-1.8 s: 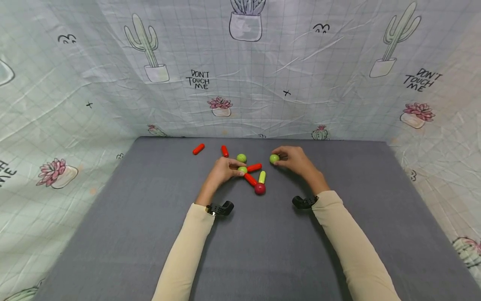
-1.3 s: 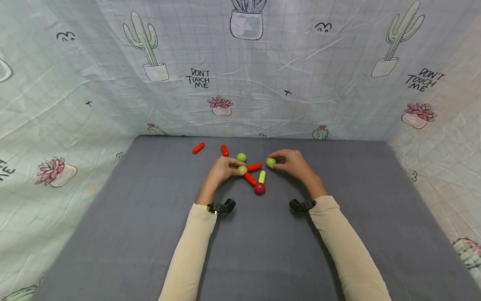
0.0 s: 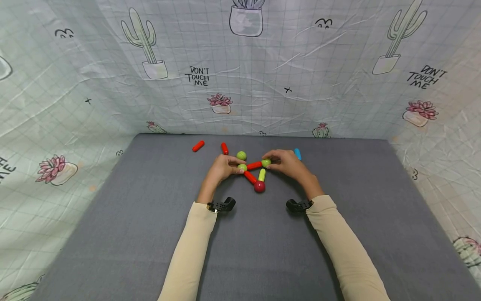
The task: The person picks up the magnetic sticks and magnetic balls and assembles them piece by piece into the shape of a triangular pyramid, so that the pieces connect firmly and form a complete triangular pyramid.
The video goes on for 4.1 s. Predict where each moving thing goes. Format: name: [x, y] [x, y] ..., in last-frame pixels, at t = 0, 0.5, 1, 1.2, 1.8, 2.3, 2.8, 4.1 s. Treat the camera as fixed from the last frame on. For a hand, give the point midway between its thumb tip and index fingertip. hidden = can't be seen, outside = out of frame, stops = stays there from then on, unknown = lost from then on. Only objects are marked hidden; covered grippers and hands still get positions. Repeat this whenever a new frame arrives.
left hand: [244, 168] [244, 168] [244, 167] [244, 168] [226, 155] [198, 140] stops
right hand: [264, 164] [261, 174] [263, 170] stops

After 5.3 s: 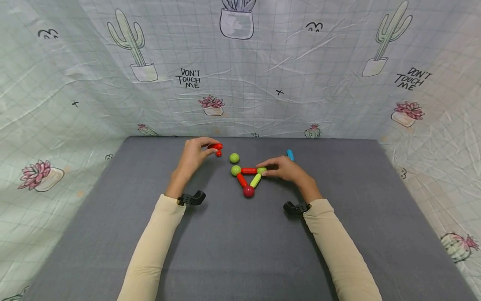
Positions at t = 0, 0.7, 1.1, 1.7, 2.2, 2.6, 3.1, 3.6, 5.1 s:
red magnetic stick: [216, 146] [229, 155] [232, 156] [235, 159] [237, 160] [237, 162] [238, 164] stops
left hand: [216, 147] [229, 156] [234, 157] [236, 161] [237, 162] [238, 163] [240, 165] [240, 167] [235, 170]
right hand: [258, 171] [258, 171] [258, 171] [258, 171] [259, 171] [258, 171] [259, 172] [259, 172] [295, 147]

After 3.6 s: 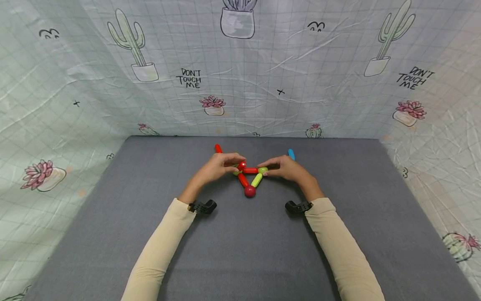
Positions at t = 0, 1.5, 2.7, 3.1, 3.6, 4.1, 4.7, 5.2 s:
blue magnetic stick: [292, 155] [292, 155] [290, 153] [289, 151] [283, 152] [276, 152] [271, 153] [269, 155]
right hand: [260, 171] [296, 146] [289, 153] [288, 151] [282, 152] [275, 153] [271, 155] [269, 156]

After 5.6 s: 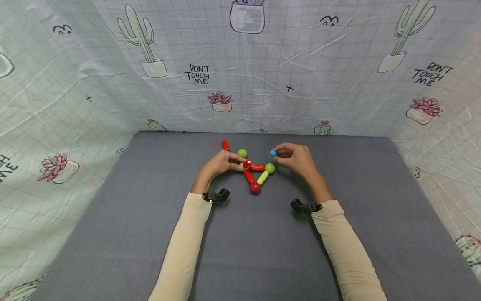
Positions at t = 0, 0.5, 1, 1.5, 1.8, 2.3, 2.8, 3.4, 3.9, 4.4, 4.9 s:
blue magnetic stick: [274, 154] [272, 156] [270, 156] [269, 157] [268, 158] [267, 160] [266, 166] stops
right hand: [273, 155] [271, 158] [269, 158] [268, 159] [268, 160] [266, 161] [266, 167] [264, 166] [267, 166] stops

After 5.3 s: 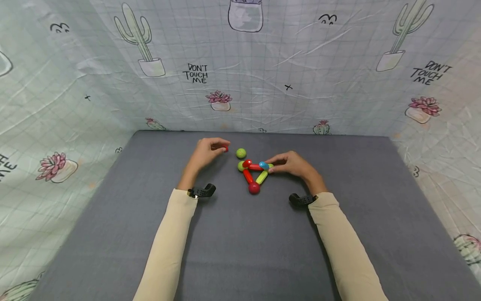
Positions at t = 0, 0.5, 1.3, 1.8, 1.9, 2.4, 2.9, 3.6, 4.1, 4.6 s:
red magnetic stick: [225, 148] [225, 148] [224, 146] [225, 146] [225, 146] [226, 146] [229, 154] [237, 167] [242, 172] [246, 175]
left hand: [226, 147] [219, 143] [222, 139] [225, 141] [226, 141] [227, 144] [230, 152] [238, 164] [242, 170] [247, 172]

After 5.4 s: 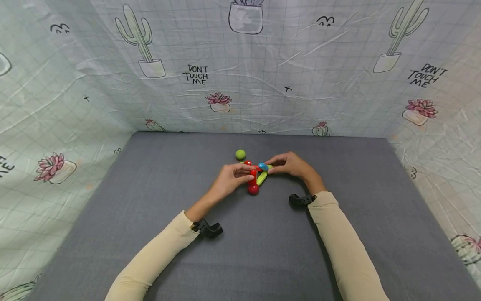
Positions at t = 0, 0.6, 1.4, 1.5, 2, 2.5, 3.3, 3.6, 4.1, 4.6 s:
left hand: [253, 174] [253, 173] [239, 166] [240, 165] [242, 164] [235, 153] [239, 152] [238, 153] stops

